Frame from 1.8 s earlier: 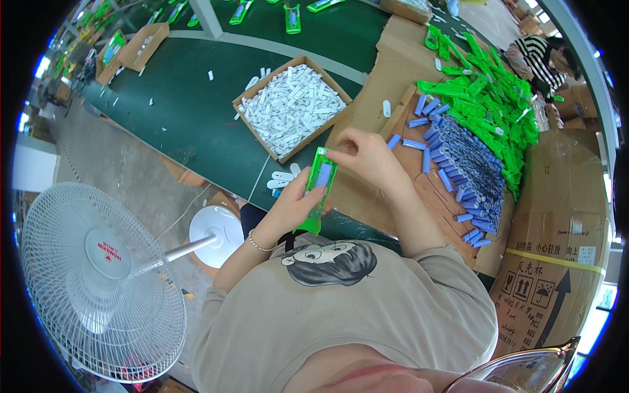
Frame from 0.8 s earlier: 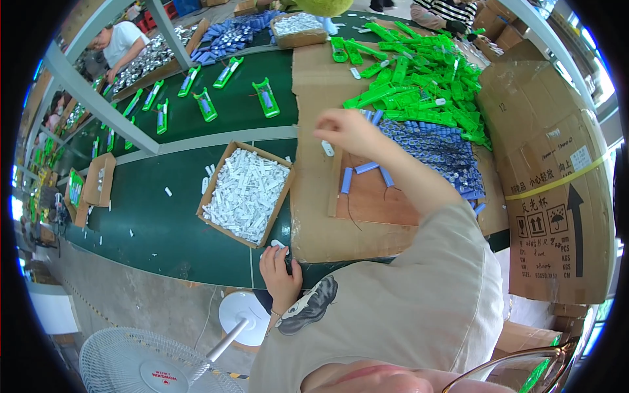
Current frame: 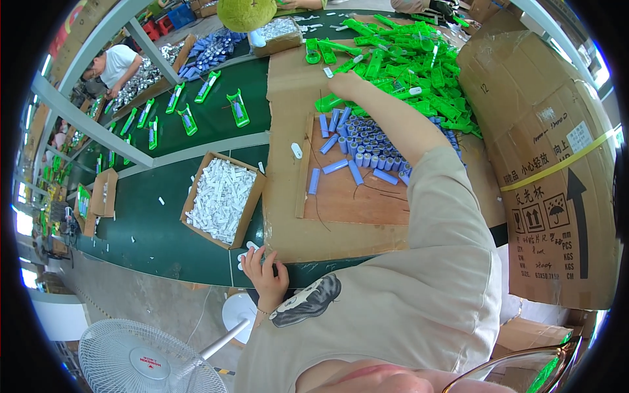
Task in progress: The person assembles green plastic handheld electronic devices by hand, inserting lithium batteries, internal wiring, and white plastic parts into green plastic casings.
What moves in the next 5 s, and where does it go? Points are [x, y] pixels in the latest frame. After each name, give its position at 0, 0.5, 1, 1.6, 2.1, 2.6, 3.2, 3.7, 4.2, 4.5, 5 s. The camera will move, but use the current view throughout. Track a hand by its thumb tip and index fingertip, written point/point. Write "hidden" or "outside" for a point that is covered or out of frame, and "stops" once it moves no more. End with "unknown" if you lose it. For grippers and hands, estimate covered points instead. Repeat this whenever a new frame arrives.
bunch of green plastic casings: [398, 69] [402, 70] [405, 79] [396, 72] [375, 78] [388, 82] [363, 82] [383, 85] [384, 88] [382, 95] [376, 89]
left hand: [277, 264]/[274, 253] [313, 259]/[314, 247] [319, 269]/[319, 251] [326, 268]/[325, 248] [333, 267]/[329, 245] [331, 263]/[327, 244] [333, 265]/[328, 243] [333, 264]/[329, 246] [331, 264]/[327, 246] [324, 263]/[321, 248] [324, 262]/[322, 247]
right hand: [341, 94]/[335, 91] [352, 103]/[337, 98] [438, 30]/[442, 31] [379, 53]/[385, 56] [386, 60]/[382, 58] [336, 40]/[345, 38] [335, 63]/[335, 60] [313, 55]/[319, 54] [394, 18]/[401, 21] [410, 33]/[418, 33] [359, 56]/[360, 55]

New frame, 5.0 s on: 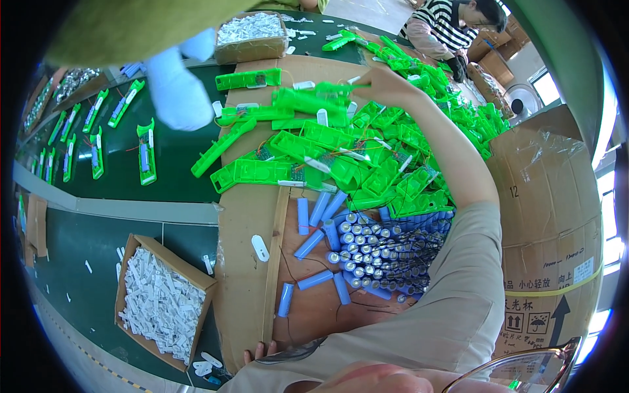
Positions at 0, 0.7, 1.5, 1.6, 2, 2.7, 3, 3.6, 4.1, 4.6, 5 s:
green plastic casing with wires: hidden hidden [274, 233] [274, 233] [274, 233] [274, 233] [274, 233] [274, 233] [274, 233] [272, 231] [279, 221]
bunch of green plastic casings: [369, 138] [333, 140] [363, 148] [364, 148] [399, 144] stops
left hand: [288, 353]/[288, 343] [294, 356]/[291, 344] [304, 362]/[296, 344] [302, 362]/[295, 345] [302, 361]/[297, 342] [288, 356]/[289, 344] [288, 357]/[289, 347] [286, 356]/[284, 345] [288, 356]/[282, 344] [268, 256]/[257, 239] [260, 232]/[254, 221]
right hand: [364, 93]/[362, 90] [244, 113]/[244, 105] [419, 79]/[413, 79] [440, 91]/[442, 90] [402, 236]/[413, 200] [410, 346]/[409, 341] [405, 328]/[406, 327] [401, 306]/[405, 297] [294, 280]/[303, 253] [348, 338]/[351, 331] [384, 325]/[383, 321]

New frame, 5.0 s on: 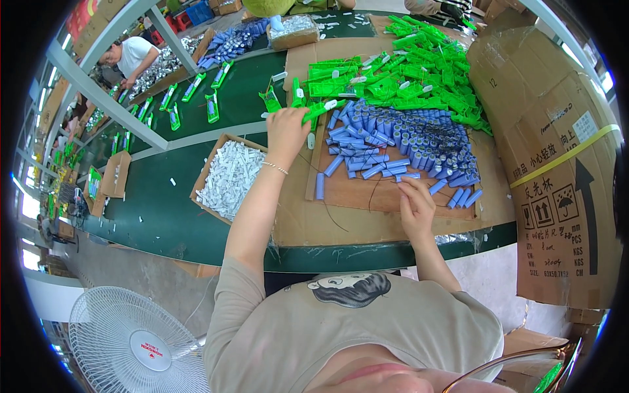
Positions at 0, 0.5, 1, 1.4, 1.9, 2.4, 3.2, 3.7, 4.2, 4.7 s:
green plastic casing with wires: [320, 109] [270, 105] [265, 135] [243, 208] [230, 204] [246, 195] [260, 202] [298, 242] [320, 235] [307, 229]
left hand: [311, 122]/[307, 116] [246, 90]/[250, 78] [221, 120]/[223, 109] [216, 153]/[222, 133] [221, 203]/[230, 176] [259, 202]/[249, 178] [268, 209]/[252, 186] [283, 221]/[313, 218] [313, 232]/[329, 221] [301, 224]/[311, 209]
right hand: [406, 194]/[402, 185] [376, 174]/[372, 163] [307, 166]/[308, 135] [268, 233]/[245, 194] [271, 247]/[263, 200] [312, 258]/[303, 242] [334, 254]/[322, 235] [326, 224]/[329, 221] [321, 192]/[315, 191] [326, 204]/[321, 197]

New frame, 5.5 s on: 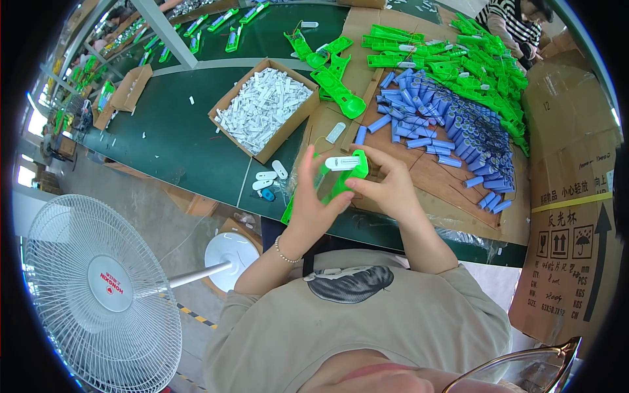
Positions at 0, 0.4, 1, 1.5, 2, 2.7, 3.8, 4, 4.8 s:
green plastic casing with wires: [344, 179] [344, 205] [333, 169] [325, 173] [322, 178] [325, 171] [292, 191] [274, 197] [234, 194]
blue lithium battery: [361, 136] [361, 136] [361, 136] [361, 136] [360, 140] [335, 176] [286, 188] [267, 195] [226, 190]
left hand: [350, 191]/[333, 155] [337, 194]/[337, 184] [341, 195]/[331, 160] [329, 184]/[325, 162] [327, 189]/[329, 163] [331, 196]/[328, 163] [301, 212]/[297, 174] [278, 201]/[284, 182] [250, 195]/[239, 176]
right hand: [351, 184]/[353, 151] [360, 177]/[348, 151] [346, 176]/[351, 165] [333, 200]/[344, 201] [371, 141]/[364, 138] [339, 180]/[341, 159] [287, 166]/[280, 170] [264, 175]/[265, 175] [275, 148]/[274, 144]

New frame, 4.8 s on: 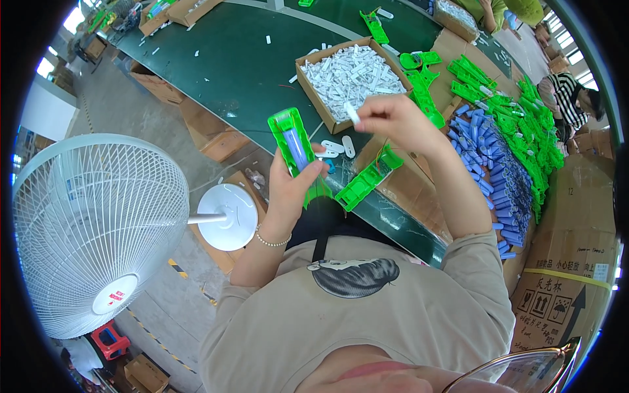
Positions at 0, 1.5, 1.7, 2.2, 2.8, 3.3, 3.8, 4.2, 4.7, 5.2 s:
green plastic casing with wires: [298, 155] [382, 108] [415, 22] [410, 24] [404, 26] stops
green plastic casing with wires: [374, 26] [374, 26] [374, 26] [374, 26] [402, 51] [462, 86] [419, 134] [380, 97] [413, 175] [404, 205]
blue lithium battery: [296, 148] [398, 99] [416, 21] [413, 24] stops
small white plastic part: [352, 113] [412, 83] hidden hidden hidden hidden hidden hidden hidden hidden
left hand: [320, 163]/[310, 139] [325, 155]/[328, 135] [313, 155]/[303, 134] [315, 164]/[311, 145] [316, 160]/[314, 142] [327, 151]/[324, 129] [417, 140]/[438, 126] [391, 129]/[388, 93] [405, 187]/[417, 167] [407, 197]/[412, 161]
right hand: [362, 128]/[362, 124] [417, 90]/[407, 83] [415, 38]/[411, 37] [401, 16]/[406, 14] [416, 72]/[422, 66] [487, 98]/[484, 65] [462, 168]/[429, 125] [417, 206]/[412, 178] [447, 185]/[432, 199] [426, 192]/[426, 164]

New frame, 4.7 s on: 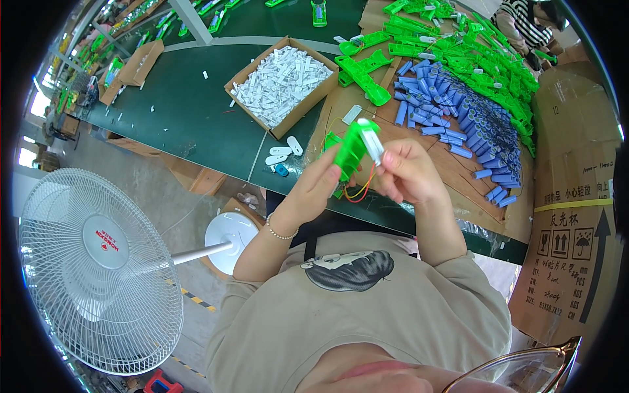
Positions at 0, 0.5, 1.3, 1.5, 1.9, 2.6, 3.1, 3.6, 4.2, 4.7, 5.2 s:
green plastic casing with wires: [352, 152] [357, 184] [342, 154] [339, 153] [339, 158] [344, 156] [330, 166] [281, 186] [256, 175] [292, 159] [329, 169]
blue lithium battery: [401, 113] [401, 113] [401, 113] [401, 113] [401, 112] [357, 162] [335, 167] [277, 174] [251, 162] [287, 149] [333, 161]
small white plastic part: hidden hidden hidden hidden hidden hidden hidden hidden [282, 125] [321, 158] [331, 134]
left hand: [342, 167]/[355, 144] [353, 176]/[345, 140] [347, 177]/[339, 148] [341, 171]/[337, 145] [346, 174]/[342, 148] [349, 182]/[346, 152] [341, 188]/[331, 158] [281, 183]/[283, 164] [266, 172]/[257, 155] [311, 158]/[299, 141] [342, 174]/[336, 158]
right hand: [385, 150]/[378, 170] [368, 164]/[366, 136] [355, 168]/[356, 161] [349, 186]/[360, 192] [400, 131]/[396, 124] [356, 164]/[368, 143] [335, 163]/[347, 146] [283, 85]/[277, 82] [290, 127]/[287, 111] [333, 158]/[332, 147] [342, 139]/[351, 141]

